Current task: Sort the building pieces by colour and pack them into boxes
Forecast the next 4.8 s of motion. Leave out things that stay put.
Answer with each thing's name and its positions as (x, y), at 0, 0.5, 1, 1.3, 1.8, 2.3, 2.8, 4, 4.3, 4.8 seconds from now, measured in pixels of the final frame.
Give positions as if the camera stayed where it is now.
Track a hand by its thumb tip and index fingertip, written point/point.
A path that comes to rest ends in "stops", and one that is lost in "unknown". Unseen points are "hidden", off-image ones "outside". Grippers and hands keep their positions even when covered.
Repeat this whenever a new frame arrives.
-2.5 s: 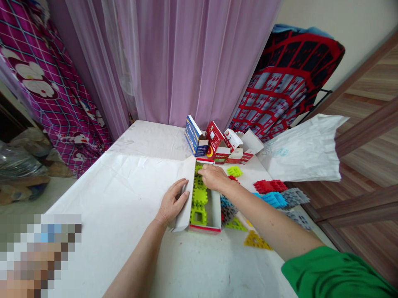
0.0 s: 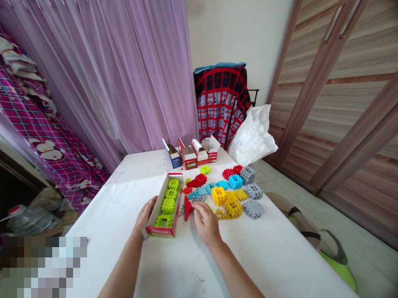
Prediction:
small narrow lime green piece: (188, 180) (188, 180) (181, 179) (177, 178) (181, 191) (181, 191) (181, 194) (180, 199) stops
right hand: (198, 212)/(190, 207) (190, 176)/(188, 175) (189, 178)/(189, 177) (179, 175)/(177, 173) (181, 186)/(181, 188) (184, 186)/(183, 190) (184, 191)/(182, 194) (181, 196)/(183, 192) (182, 197)/(181, 193) (199, 165)/(200, 167)

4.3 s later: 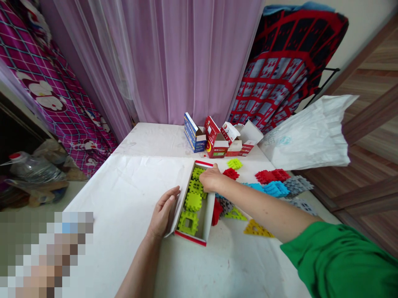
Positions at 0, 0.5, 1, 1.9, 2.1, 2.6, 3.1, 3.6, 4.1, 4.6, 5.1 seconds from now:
lime green square building piece: (234, 163) (234, 163) (233, 165) (224, 154) (205, 170) (196, 184) (196, 183) (194, 198) stops
right hand: (207, 192)/(205, 186) (234, 158)/(232, 160) (229, 163)/(232, 156) (220, 160)/(219, 149) (204, 178)/(198, 159) (197, 192)/(188, 171) (197, 191)/(188, 170) (195, 208)/(183, 182) (225, 161)/(220, 158) (232, 164)/(234, 158) (233, 164)/(235, 159)

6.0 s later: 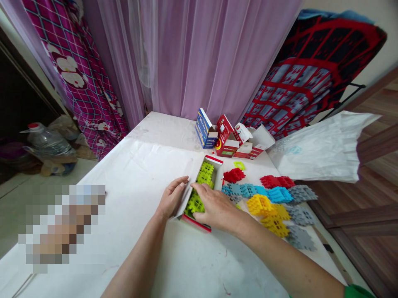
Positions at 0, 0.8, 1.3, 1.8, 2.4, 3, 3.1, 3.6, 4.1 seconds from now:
lime green square building piece: (239, 166) (239, 166) (239, 162) (241, 154) (208, 172) (209, 166) (208, 166) (208, 165) (223, 205)
right hand: (197, 214)/(190, 186) (249, 165)/(248, 160) (235, 167)/(239, 164) (237, 160)/(241, 156) (209, 182)/(204, 169) (209, 173)/(208, 167) (209, 172)/(208, 167) (210, 171)/(208, 168) (230, 160)/(227, 159)

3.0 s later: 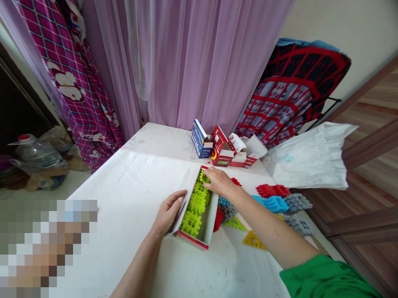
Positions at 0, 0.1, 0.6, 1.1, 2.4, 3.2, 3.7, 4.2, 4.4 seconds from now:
long red and lime cardboard box: (198, 208) (198, 208) (198, 207) (198, 207) (186, 203) (179, 198) (173, 201) (173, 212) (173, 216)
lime green square building piece: (204, 178) (203, 178) (204, 178) (206, 226) stops
left hand: (183, 198)/(186, 194) (183, 198)/(186, 194) (182, 198)/(186, 194) (182, 198)/(185, 194) (156, 208)/(153, 206) (147, 191)/(152, 183) (138, 195)/(144, 188) (137, 202)/(142, 194) (139, 203)/(142, 196)
right hand: (206, 184)/(205, 178) (205, 184)/(204, 178) (206, 182)/(204, 179) (225, 171)/(222, 169) (197, 233)/(196, 216) (186, 237)/(179, 225) (207, 224)/(203, 224) (215, 229)/(215, 212) (210, 240)/(215, 206)

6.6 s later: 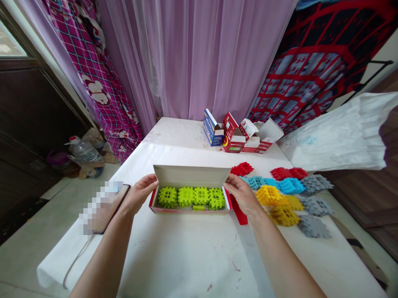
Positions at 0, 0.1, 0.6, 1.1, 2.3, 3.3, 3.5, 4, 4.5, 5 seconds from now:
long red and lime cardboard box: (190, 195) (190, 196) (191, 197) (193, 198) (193, 198) (181, 179) (172, 164) (169, 148) stops
left hand: (160, 183)/(160, 178) (161, 184)/(160, 180) (162, 190)/(160, 183) (152, 195)/(158, 184) (166, 211)/(167, 188) (176, 183)/(175, 164) (173, 163)/(165, 150) (176, 147)/(166, 139) (215, 139)/(214, 127) (214, 133)/(209, 134)
right hand: (223, 184)/(222, 178) (223, 186)/(221, 180) (231, 193)/(220, 186) (226, 205)/(221, 185) (221, 214)/(216, 193) (252, 190)/(246, 182) (256, 191)/(250, 184) (294, 175)/(286, 167) (362, 174)/(350, 169) (397, 185)/(385, 179)

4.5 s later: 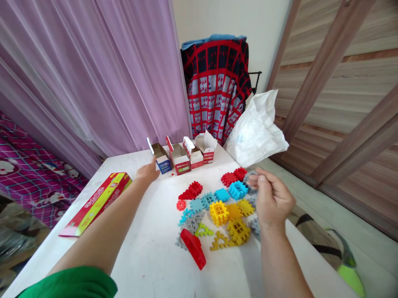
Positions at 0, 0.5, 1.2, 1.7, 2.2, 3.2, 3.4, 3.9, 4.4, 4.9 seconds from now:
long blue cardboard box: (160, 158) (159, 158) (145, 198) (145, 234) (145, 234) (139, 226) (136, 229) (143, 223) (144, 225) (147, 224)
left hand: (158, 171)/(154, 158) (155, 165)/(153, 166) (127, 228)/(125, 228) (109, 295)/(115, 273) (123, 275)/(118, 251) (146, 261)/(136, 238) (147, 266)/(135, 245) (135, 259)/(136, 247) (127, 248)/(133, 246) (138, 255)/(116, 241)
right hand: (260, 177)/(255, 172) (285, 176)/(279, 172) (312, 181)/(303, 174) (357, 200)/(346, 189) (358, 197)/(352, 185) (303, 193)/(297, 181) (299, 192)/(293, 180) (303, 194)/(298, 180) (311, 194)/(305, 181) (312, 193)/(305, 180)

